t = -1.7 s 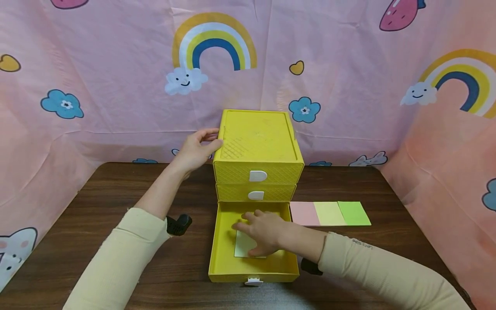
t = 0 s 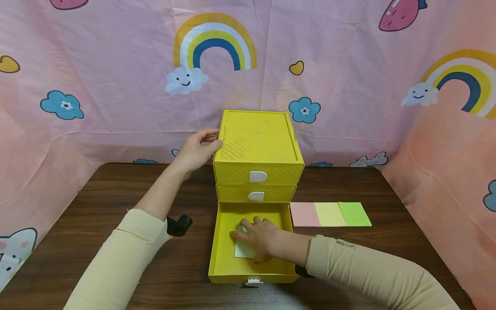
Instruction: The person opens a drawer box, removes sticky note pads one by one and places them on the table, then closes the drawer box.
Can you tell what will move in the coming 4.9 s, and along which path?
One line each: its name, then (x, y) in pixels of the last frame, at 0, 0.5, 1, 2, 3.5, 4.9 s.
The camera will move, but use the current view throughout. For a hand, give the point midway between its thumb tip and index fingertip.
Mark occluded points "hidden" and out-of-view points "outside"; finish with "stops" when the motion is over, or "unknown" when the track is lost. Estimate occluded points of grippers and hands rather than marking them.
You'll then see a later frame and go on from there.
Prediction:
pale mint green sticky note pad: (250, 242) (248, 240) (247, 240) (258, 238) (299, 221) (331, 213)
right hand: (233, 248) (236, 245) (234, 245) (246, 244) (284, 227) (318, 214)

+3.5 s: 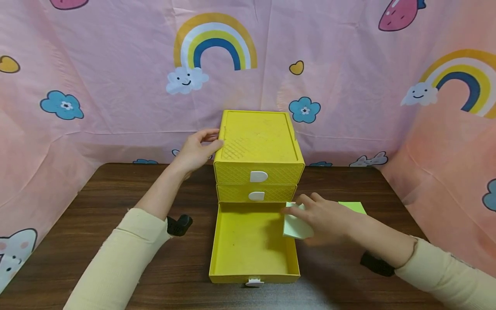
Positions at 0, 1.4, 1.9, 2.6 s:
pale mint green sticky note pad: (299, 220) (331, 213) (340, 210) (356, 208)
right hand: (285, 227) (318, 214) (327, 210) (344, 207)

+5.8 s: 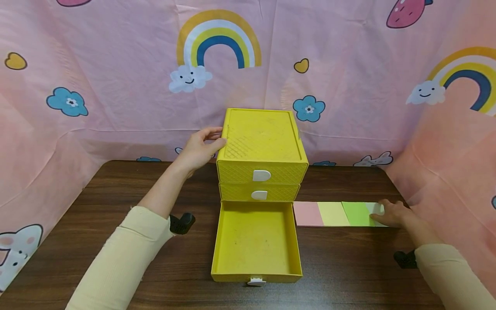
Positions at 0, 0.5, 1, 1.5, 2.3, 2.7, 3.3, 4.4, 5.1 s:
right hand: (369, 209) (369, 206) (361, 198) (345, 195) (313, 201) (298, 209) (281, 225) (253, 271) (247, 288)

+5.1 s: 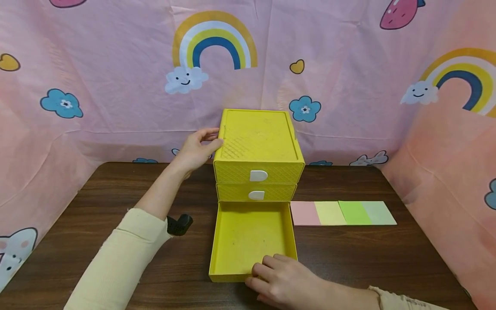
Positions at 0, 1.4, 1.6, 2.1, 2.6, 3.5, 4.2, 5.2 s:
yellow plastic drawer with white handle: (254, 244) (255, 244) (255, 244) (256, 243) (255, 235) (255, 222) (255, 215) (255, 210)
right hand: (244, 288) (244, 285) (244, 286) (244, 282) (245, 269) (248, 245) (248, 230) (247, 212)

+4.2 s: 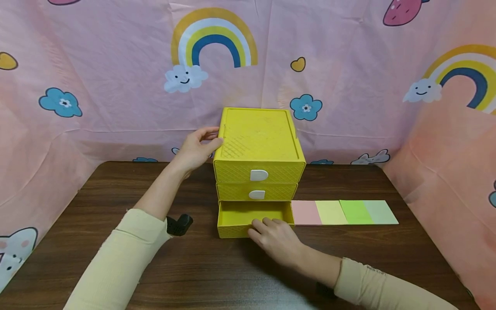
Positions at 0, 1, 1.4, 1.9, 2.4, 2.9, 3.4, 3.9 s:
right hand: (248, 230) (247, 212) (246, 210) (246, 209) (245, 208) (246, 208) (246, 214) unknown

